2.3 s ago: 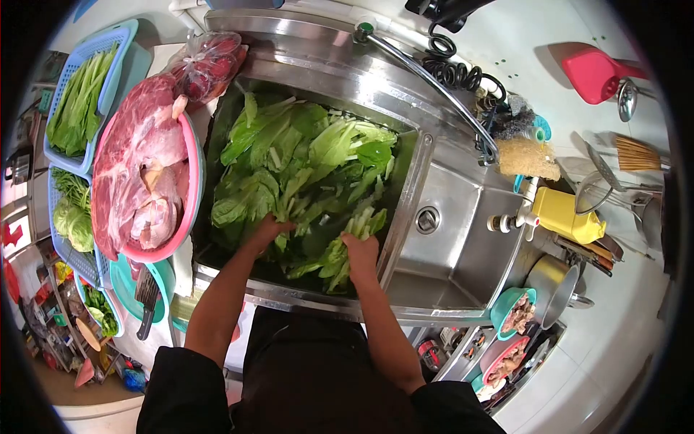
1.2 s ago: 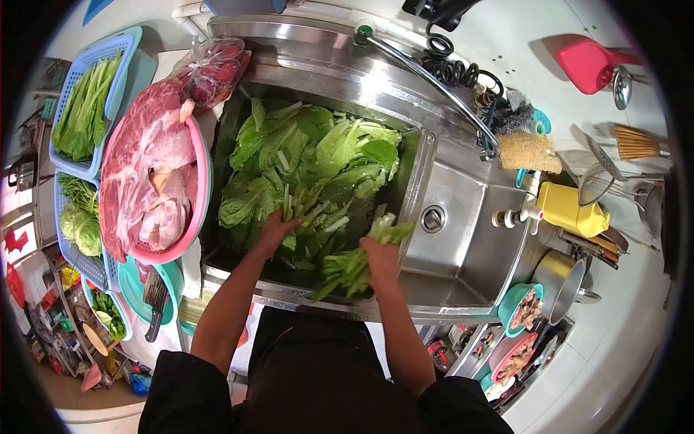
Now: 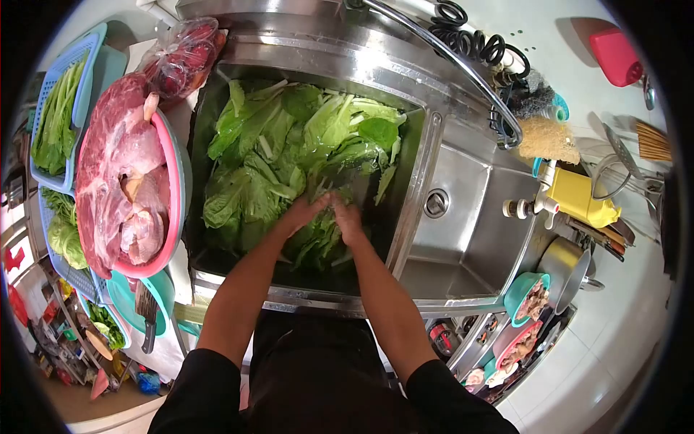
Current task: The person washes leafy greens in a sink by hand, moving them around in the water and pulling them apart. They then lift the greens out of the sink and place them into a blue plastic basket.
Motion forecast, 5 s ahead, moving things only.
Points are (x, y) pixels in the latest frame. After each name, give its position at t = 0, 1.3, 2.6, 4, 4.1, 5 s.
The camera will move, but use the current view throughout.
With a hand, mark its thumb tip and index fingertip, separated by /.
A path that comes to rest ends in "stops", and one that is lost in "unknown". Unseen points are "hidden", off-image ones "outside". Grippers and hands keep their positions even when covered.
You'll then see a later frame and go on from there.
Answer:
bunch of leafy greens: (322, 230) (413, 277) (319, 245) hidden hidden (58, 115)
left hand: (330, 203)/(320, 195) (364, 329)/(366, 267) (306, 278)/(316, 228) unknown
right hand: (327, 204)/(335, 204) (406, 364)/(447, 329) (415, 232)/(399, 232) (446, 296)/(459, 260) (443, 292)/(455, 262) (368, 262)/(384, 233)

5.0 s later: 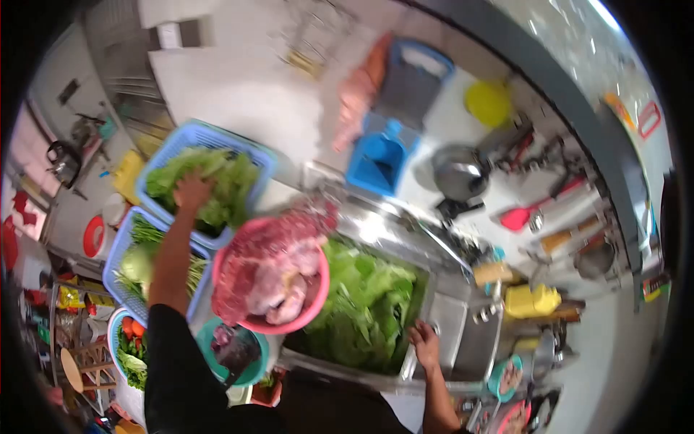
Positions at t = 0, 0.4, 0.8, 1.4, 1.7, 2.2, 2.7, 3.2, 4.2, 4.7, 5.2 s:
bunch of leafy greens: hidden hidden hidden hidden hidden (360, 335) (350, 338) (376, 336) (348, 332) (347, 325) (364, 328)
left hand: (212, 181)/(195, 167) (327, 253)/(323, 228) (370, 337)/(362, 339) (339, 322)/(330, 321) (336, 323)/(329, 322) (358, 334)/(355, 323) (340, 333)/(345, 326) (369, 334)/(374, 322) (348, 324)/(341, 321) (351, 322)/(344, 318) (370, 327)/(366, 321)
right hand: (413, 330)/(417, 322) (397, 345)/(393, 344) (387, 331)/(387, 330) (382, 324)/(381, 318) (386, 332)/(382, 326) (366, 330)/(365, 324) (380, 328)/(380, 325) (379, 337)/(371, 333) (374, 352)/(372, 348) (382, 329)/(380, 329) (386, 323)/(384, 322)

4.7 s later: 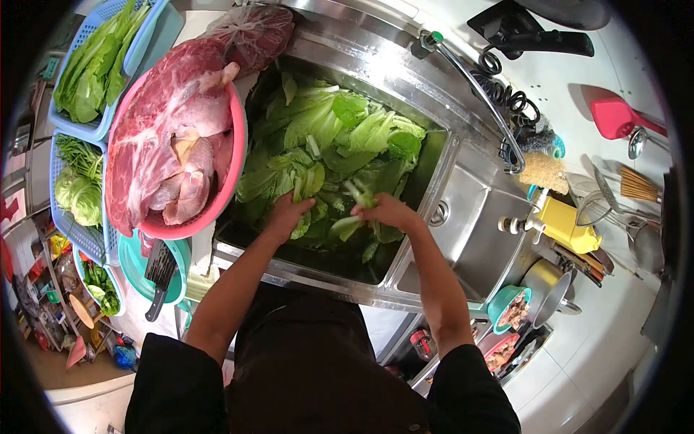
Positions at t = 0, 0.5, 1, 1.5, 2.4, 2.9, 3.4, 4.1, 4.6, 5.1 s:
bunch of leafy greens: (308, 204) (332, 211) (324, 208) (309, 218) (319, 211) (311, 214) (309, 213) (310, 222) (298, 220) (301, 225)
left hand: (312, 200)/(307, 191) (341, 211)/(339, 198) (339, 203)/(330, 196) (315, 201)/(309, 197) (331, 208)/(325, 195) (319, 202)/(313, 193) (315, 203)/(305, 194) (313, 211)/(309, 203) (305, 201)/(300, 192) (304, 201)/(298, 192)
right hand: (361, 216)/(359, 212) (368, 206)/(367, 203) (320, 221)/(334, 196) (342, 213)/(344, 202) (354, 199)/(350, 199) (383, 170)/(395, 173) (372, 228)/(383, 223) (363, 214)/(370, 209) (339, 227)/(351, 219) (359, 216)/(360, 213)

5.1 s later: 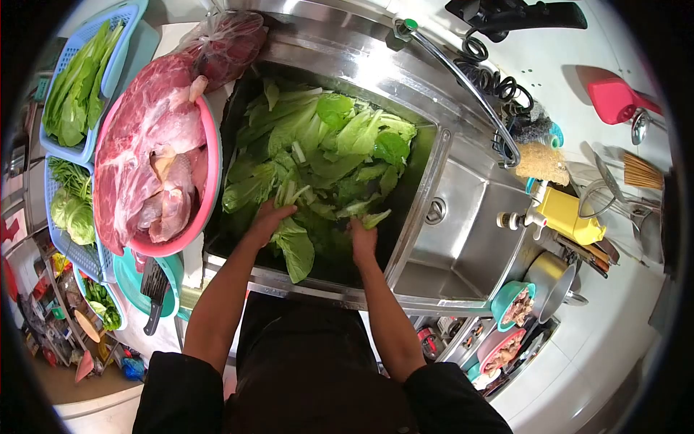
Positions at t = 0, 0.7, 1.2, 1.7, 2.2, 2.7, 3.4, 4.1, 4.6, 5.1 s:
bunch of leafy greens: (291, 232) (311, 231) (295, 235) (321, 232) (343, 228) (339, 232) (338, 230) (341, 230) (362, 233) (323, 228)
left hand: (291, 208)/(287, 199) (307, 207)/(300, 203) (291, 210)/(289, 202) (322, 211)/(312, 194) (334, 217)/(330, 207) (339, 221)/(331, 211) (320, 206)/(313, 199) (327, 216)/(324, 209) (344, 220)/(338, 208) (330, 210)/(322, 203)
right hand: (350, 220)/(352, 216) (360, 224)/(362, 208) (338, 222)/(329, 209) (362, 207)/(372, 193) (349, 215)/(350, 209) (349, 208)/(349, 206) (349, 208)/(356, 203) (343, 216)/(344, 209) (356, 220)/(366, 208) (364, 204)/(354, 203)

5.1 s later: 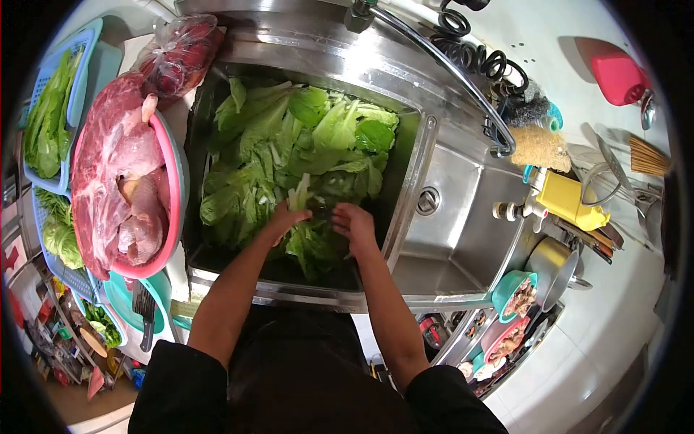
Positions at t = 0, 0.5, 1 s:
bunch of leafy greens: (306, 231) (292, 227) (316, 225)
left hand: (311, 213)/(304, 204) (297, 212)/(293, 203) (317, 211)/(308, 195)
right hand: (347, 203)/(336, 202) (356, 185)/(353, 186) (335, 216)/(345, 210)

